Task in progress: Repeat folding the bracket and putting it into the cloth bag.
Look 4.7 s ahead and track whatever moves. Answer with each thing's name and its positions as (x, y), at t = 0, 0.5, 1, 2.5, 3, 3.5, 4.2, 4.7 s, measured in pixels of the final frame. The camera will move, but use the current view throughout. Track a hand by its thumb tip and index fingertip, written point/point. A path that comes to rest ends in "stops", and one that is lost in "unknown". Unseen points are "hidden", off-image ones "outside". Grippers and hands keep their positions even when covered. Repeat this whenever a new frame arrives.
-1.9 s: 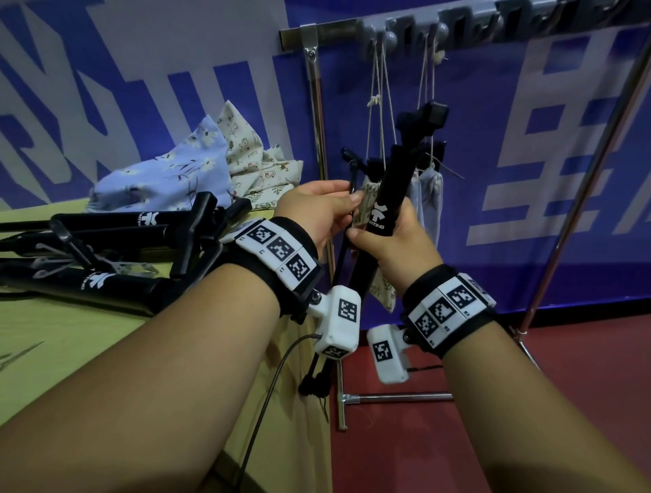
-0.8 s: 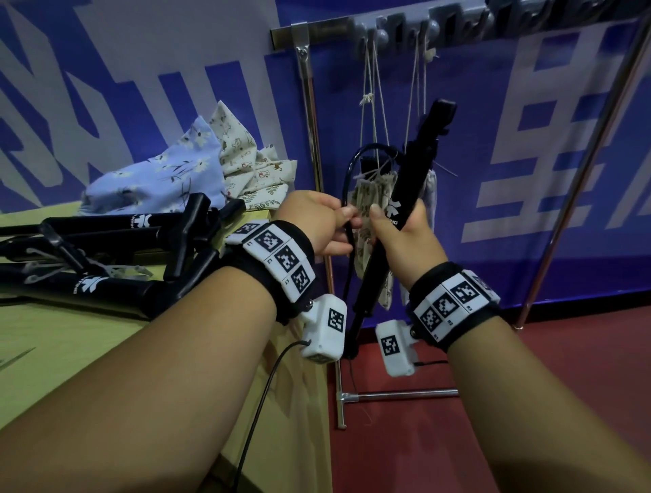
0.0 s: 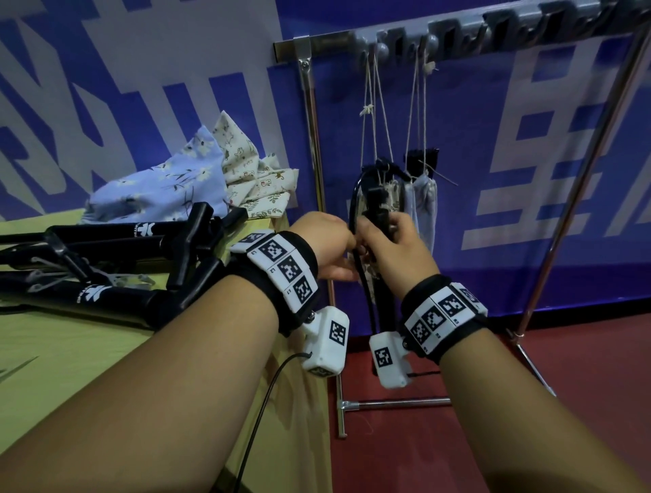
black T-handled folding bracket (pump-like): (382, 280) (379, 298) (374, 300) (384, 303) (393, 306) (374, 308) (394, 290) (388, 292)
left hand: (357, 245)/(358, 238) (355, 231)/(354, 225) (334, 226)/(335, 210) (365, 210)/(353, 206) (385, 216)/(366, 220) (388, 259)/(373, 254) (360, 245)/(363, 206) (335, 206)/(347, 193)
right hand: (363, 219)/(372, 222) (362, 221)/(381, 224) (380, 215)/(363, 227) (366, 206)/(349, 227) (379, 200)/(347, 246) (376, 209)/(376, 224) (371, 210)/(372, 210) (351, 166)/(350, 179)

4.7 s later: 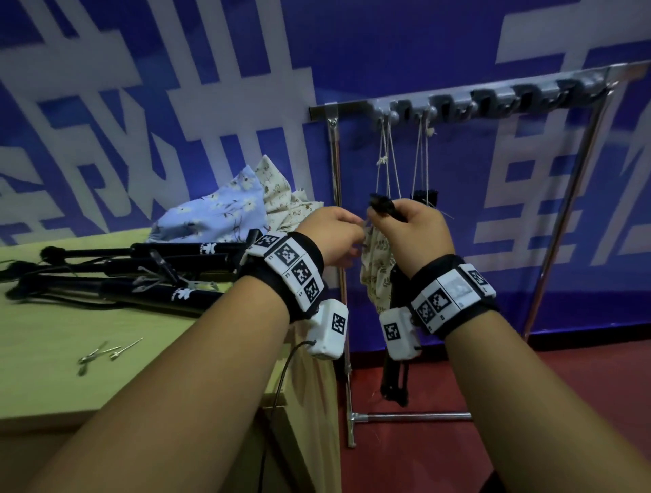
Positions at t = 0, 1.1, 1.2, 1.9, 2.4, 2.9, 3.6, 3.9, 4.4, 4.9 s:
black T-handled folding bracket (pump-like): (399, 300) (102, 211) (86, 223) (71, 246) (104, 223) (277, 262) (384, 283) (403, 301) (399, 310) (392, 316)
small thin grey tie band: (94, 354) (94, 354) (94, 354) (88, 356) (89, 284) (209, 243) (352, 194) (382, 228) (379, 245) (372, 253)
left hand: (360, 236)/(369, 227) (68, 303)/(113, 265) (62, 319)/(93, 302) (77, 357)/(75, 355) (71, 297)/(77, 285) (173, 216)/(186, 208) (331, 185)/(340, 189) (369, 223)/(376, 220) (364, 241)/(372, 235) (363, 254)/(372, 240)
right hand: (373, 208)/(372, 217) (91, 225)/(113, 244) (77, 242)/(98, 258) (53, 261)/(81, 272) (88, 227)/(103, 246) (225, 155)/(232, 168) (375, 178)/(372, 179) (402, 216)/(396, 220) (398, 233)/(389, 246) (392, 242)/(383, 252)

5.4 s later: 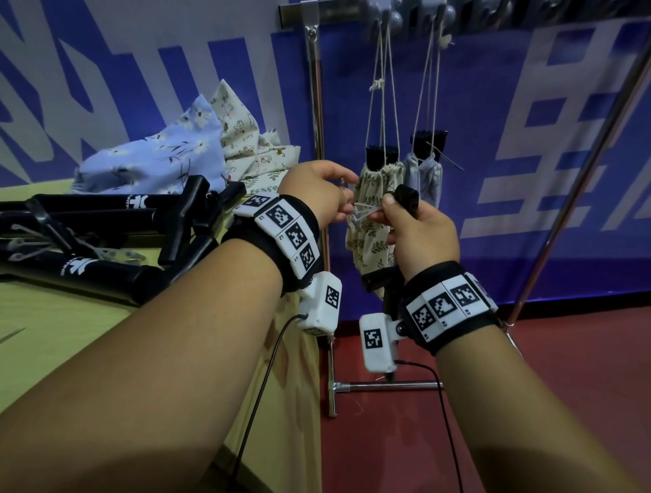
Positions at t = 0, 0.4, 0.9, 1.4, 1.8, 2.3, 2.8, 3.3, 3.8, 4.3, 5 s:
black T-handled folding bracket (pump-like): (392, 290) (389, 290) (386, 290) (385, 289) (385, 288) (386, 283) (388, 282) (366, 287) (374, 270) (362, 253) (328, 223)
small thin grey tie band: (364, 210) (364, 210) (367, 207) (370, 207) (371, 207) (364, 203) (362, 192) hidden hidden hidden hidden
left hand: (346, 195)/(355, 182) (351, 197)/(357, 187) (352, 194)/(361, 184) (358, 183)/(372, 199) (363, 189)/(371, 202) (348, 194)/(362, 217) (379, 265)/(377, 257) (371, 243)/(370, 237) (370, 204)/(358, 210) (347, 130)/(341, 167) (177, 52)/(182, 88)
right hand: (389, 196)/(377, 208) (390, 194)/(377, 207) (394, 195)/(379, 208) (395, 195)/(382, 207) (397, 195)/(384, 208) (386, 193)/(378, 200) (390, 201)/(374, 187) (385, 205)/(377, 213) (381, 185)/(385, 173) (359, 150)/(347, 136) (225, 56)/(221, 74)

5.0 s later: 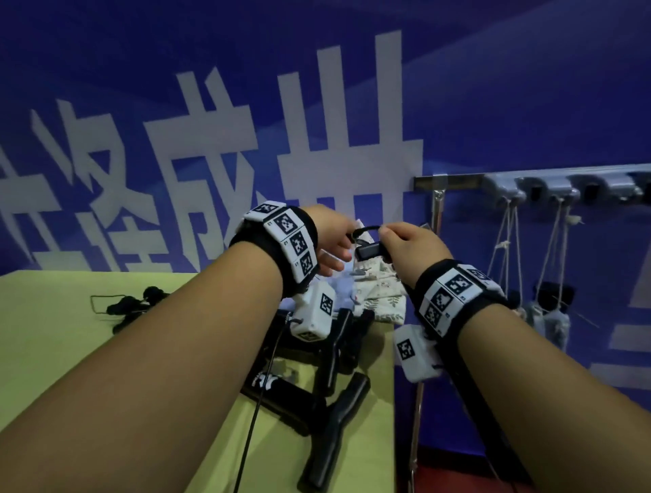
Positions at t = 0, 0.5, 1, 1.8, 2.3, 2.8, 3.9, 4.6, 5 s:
black T-handled folding bracket (pump-like): (458, 371) (441, 344) (439, 359) (427, 245) (587, 366) outside outside outside outside
light blue floral drawstring bag: (344, 288) (337, 277) (332, 269) (375, 157) (564, 284) (587, 483) (515, 416) (509, 442) (501, 449)
right hand: (383, 227)/(374, 234) (373, 232)/(367, 243) (369, 234)/(364, 245) (407, 72)/(417, 85) (545, 225)/(589, 162) (595, 390)/(597, 349) (531, 382)/(560, 376) (531, 392)/(545, 387) (526, 396)/(539, 390)

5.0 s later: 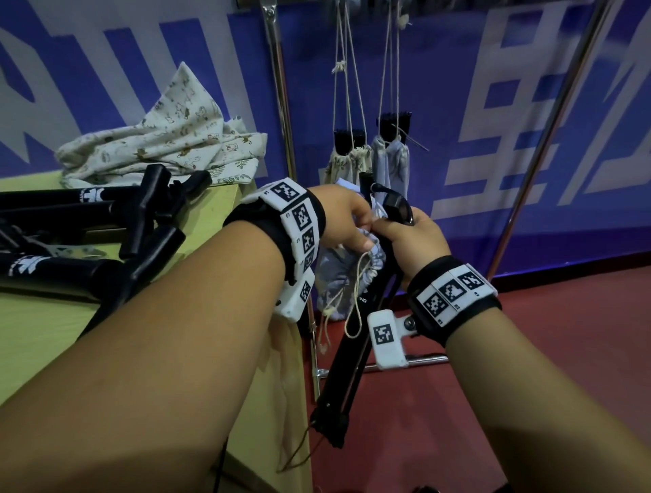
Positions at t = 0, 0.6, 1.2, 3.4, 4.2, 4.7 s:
black T-handled folding bracket (pump-like): (359, 320) (369, 323) (371, 320) (393, 299) (405, 312) (422, 321)
light blue floral drawstring bag: (344, 269) (341, 288) (347, 287) (338, 284) (328, 267) (315, 292)
left hand: (375, 242)/(363, 232) (329, 240)/(337, 241) (329, 163)/(341, 240) (324, 213)/(320, 230) (302, 193)/(301, 210) (345, 208)/(322, 223)
right hand: (366, 220)/(378, 214) (353, 237)/(361, 222) (361, 237)/(370, 222) (357, 224)/(371, 204) (358, 255)/(354, 230) (361, 258)/(353, 233)

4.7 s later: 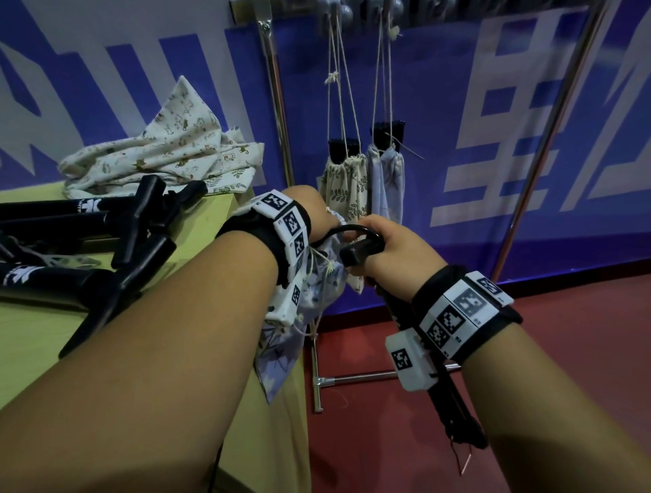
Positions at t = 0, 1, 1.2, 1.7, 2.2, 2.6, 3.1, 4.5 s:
black T-handled folding bracket (pump-like): (415, 330) (373, 328) (351, 325) (364, 311) (353, 326) (352, 337) (335, 343) (372, 196)
light blue floral drawstring bag: (308, 300) (326, 282) (320, 266) (311, 258) (317, 250) (318, 246) (346, 245) (347, 283)
left hand: (339, 216)/(316, 231) (350, 229)/(336, 221) (343, 219)/(332, 221) (326, 220)/(311, 211) (306, 215)/(328, 201) (314, 216)/(339, 197) (325, 223)/(351, 204) (360, 232)/(369, 216)
right hand: (353, 266)/(345, 241) (344, 253)/(400, 183) (341, 247)/(413, 185) (334, 248)/(336, 270) (322, 265)/(339, 263) (313, 279)/(340, 270) (315, 285)/(319, 293) (372, 224)/(356, 226)

